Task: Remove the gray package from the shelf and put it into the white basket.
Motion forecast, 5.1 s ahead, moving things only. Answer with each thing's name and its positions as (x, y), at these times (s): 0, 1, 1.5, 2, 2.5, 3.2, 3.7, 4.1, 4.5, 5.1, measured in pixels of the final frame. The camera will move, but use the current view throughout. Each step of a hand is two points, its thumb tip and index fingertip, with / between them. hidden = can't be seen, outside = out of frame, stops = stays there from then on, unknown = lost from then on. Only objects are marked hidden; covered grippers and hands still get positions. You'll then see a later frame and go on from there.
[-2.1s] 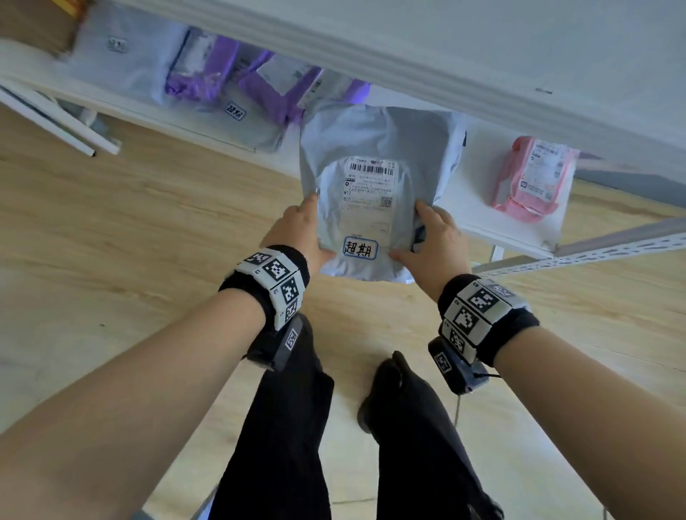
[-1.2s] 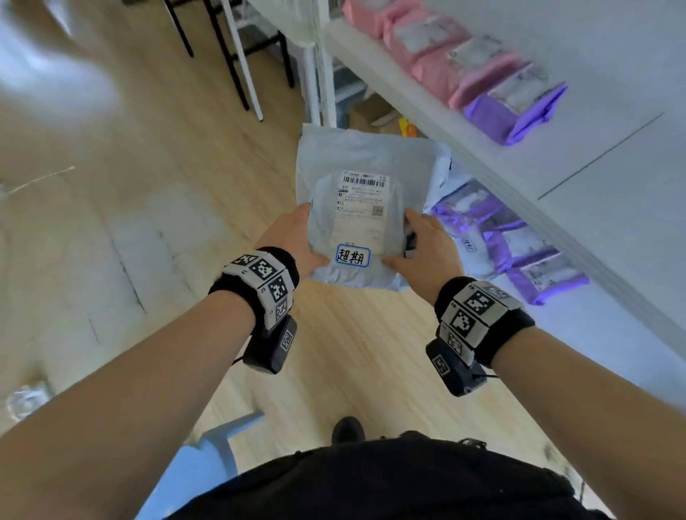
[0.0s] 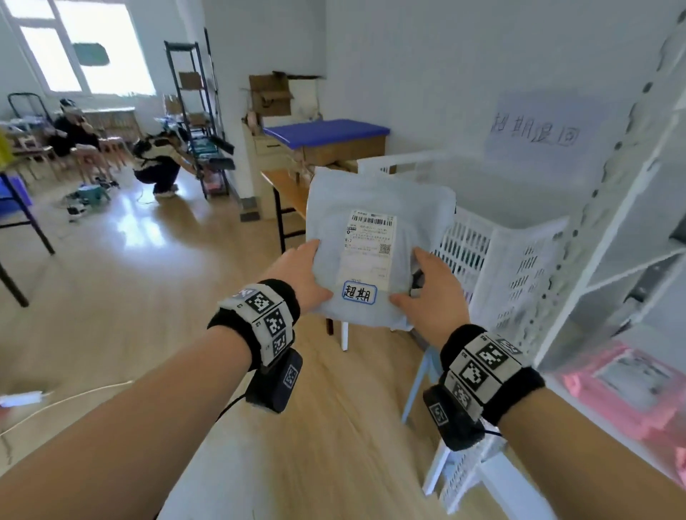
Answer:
gray mailer package: (373, 247) (437, 125) (434, 149) (439, 191) (447, 202) (445, 219) (444, 213) (436, 195) stops
left hand: (333, 293)/(329, 257) (436, 149)/(437, 135) (439, 181)/(456, 168) (426, 220)/(441, 216) (443, 231)/(465, 220) (429, 243)/(456, 231) (432, 236)/(453, 228) (454, 204)/(455, 206) (465, 164)/(467, 170) (429, 138)/(432, 148)
right hand: (393, 294)/(410, 248) (466, 158)/(477, 156) (457, 188)/(473, 190) (449, 229)/(462, 233) (448, 237)/(476, 228) (437, 250)/(466, 240) (442, 240)/(467, 238) (459, 210)/(470, 214) (467, 173)/(476, 176) (433, 136)/(436, 142)

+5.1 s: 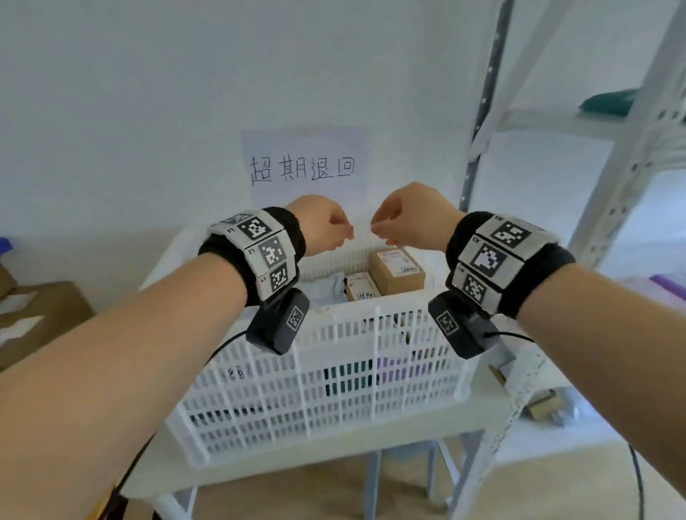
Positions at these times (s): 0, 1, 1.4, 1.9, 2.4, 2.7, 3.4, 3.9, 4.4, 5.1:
left hand: (352, 224)/(348, 236) outside outside outside outside outside outside outside outside outside
right hand: (374, 219)/(371, 224) outside outside outside outside outside outside outside outside outside

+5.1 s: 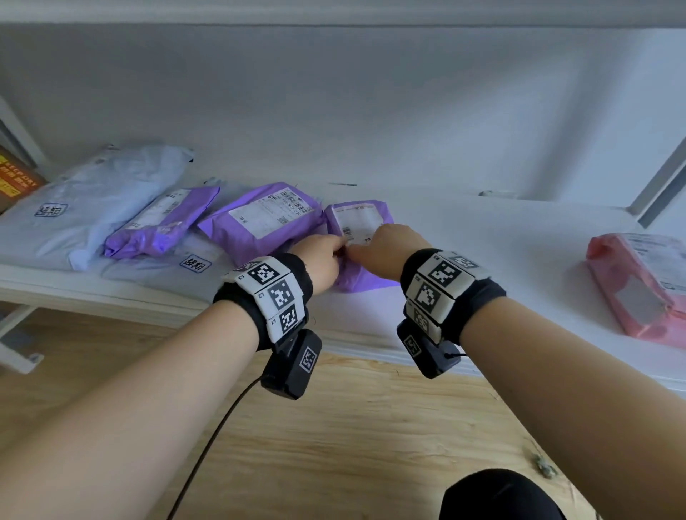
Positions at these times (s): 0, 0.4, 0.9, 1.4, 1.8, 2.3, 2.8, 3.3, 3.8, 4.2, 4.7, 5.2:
thick purple package: (360, 238) (370, 261) (391, 269) (470, 264) (550, 275) (550, 267) stops
wide purple package: (263, 220) (263, 220) (263, 220) (263, 220) (263, 220) (263, 220) (263, 220) (272, 221) (324, 234) (426, 242) (460, 250) (465, 255)
left hand: (335, 253)/(349, 249) (335, 246)/(331, 222) (386, 263)/(363, 267) (479, 291)/(467, 271) (562, 298)/(548, 270) (568, 292)/(552, 254) (357, 241)/(344, 212) (253, 240)/(223, 204) (309, 264)/(301, 255) (409, 285)/(401, 279) (443, 292)/(443, 277) (371, 261)/(365, 260)
right hand: (343, 246)/(374, 254) (400, 266)/(399, 260) (416, 268)/(416, 273) (508, 260)/(521, 238) (634, 279)/(635, 283) (639, 290)/(622, 255) (385, 246)/(381, 220) (276, 263)/(280, 239) (325, 256)/(335, 235) (437, 275)/(444, 268) (458, 300)/(450, 261) (397, 271)/(386, 241)

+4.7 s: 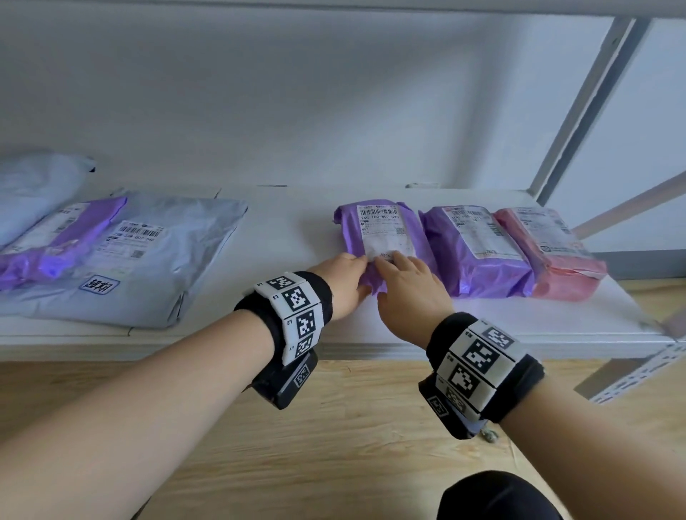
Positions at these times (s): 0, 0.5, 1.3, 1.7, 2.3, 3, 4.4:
flat gray mailer package: (137, 257) (137, 257) (147, 254) (201, 250) (199, 238) (199, 238) (222, 245)
slim purple package: (56, 242) (56, 242) (56, 242) (56, 242) (118, 244) (202, 221) (314, 238)
left hand: (370, 282)/(370, 269) (295, 260)/(291, 260) (173, 305)/(171, 310) (173, 280)/(184, 278) (108, 267)/(111, 260) (159, 233)/(141, 237) (211, 259)/(190, 243)
right hand: (382, 289)/(373, 252) (320, 267)/(309, 238) (194, 304)/(200, 312) (223, 298)/(254, 301) (129, 276)/(125, 281) (231, 250)/(221, 238) (252, 282)/(241, 260)

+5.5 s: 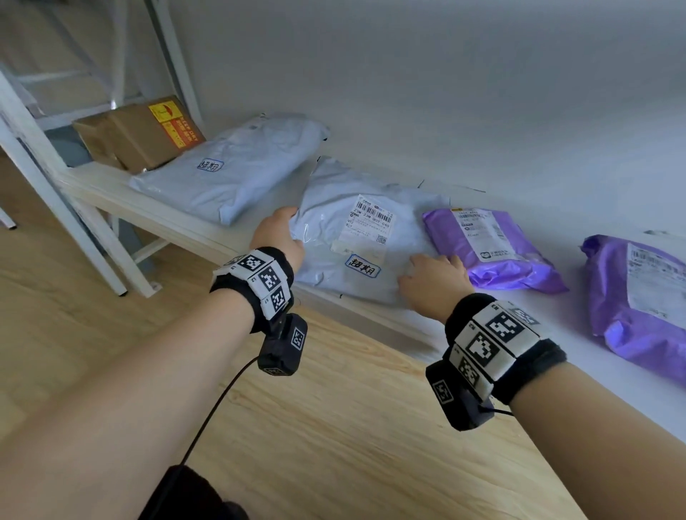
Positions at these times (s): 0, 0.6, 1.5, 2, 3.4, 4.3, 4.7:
flat gray mailer package: (362, 234) (381, 240) (381, 240) (370, 240) outside hidden hidden
slim purple package: (488, 248) (482, 238) (515, 261) (520, 273) (520, 273) hidden hidden
left hand: (293, 237)/(290, 207) (352, 254)/(343, 221) (411, 271)/(401, 246) (327, 263)/(287, 237) unknown
right hand: (404, 279)/(411, 273) (462, 273)/(464, 257) (468, 272)/(477, 256) (397, 268)/(421, 254) outside unknown

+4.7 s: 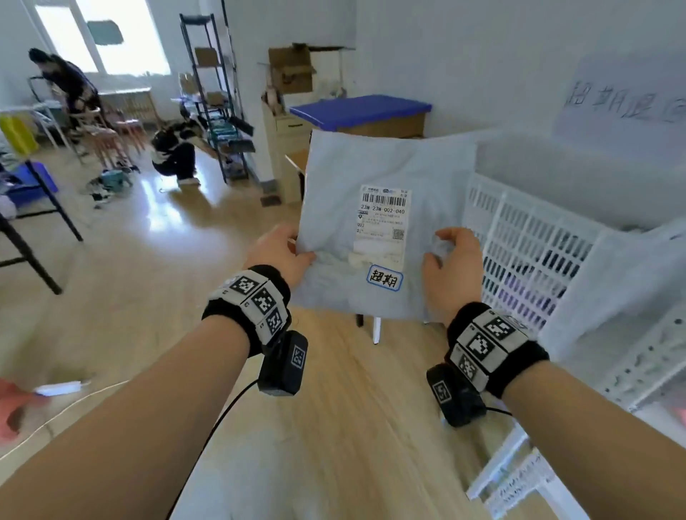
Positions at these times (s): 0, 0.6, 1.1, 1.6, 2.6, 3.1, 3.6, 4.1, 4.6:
flat gray mailer package: (384, 225) (467, 123) (519, 127) (505, 170) (476, 195) (479, 207) (477, 215) (479, 214) (477, 206)
left hand: (311, 252)/(303, 239) (412, 136)/(412, 117) (495, 117)/(485, 127) (493, 166)/(482, 165) (465, 201)/(482, 195) (450, 216)/(492, 206) (448, 223)/(489, 213) (449, 225)/(490, 214) (481, 202)/(492, 198)
right hand: (434, 256)/(439, 234) (514, 146)/(513, 133) (560, 135)/(559, 138) (533, 186)/(535, 189) (465, 213)/(491, 197) (456, 225)/(485, 211) (454, 231)/(483, 217) (454, 231)/(483, 217) (489, 199)/(501, 203)

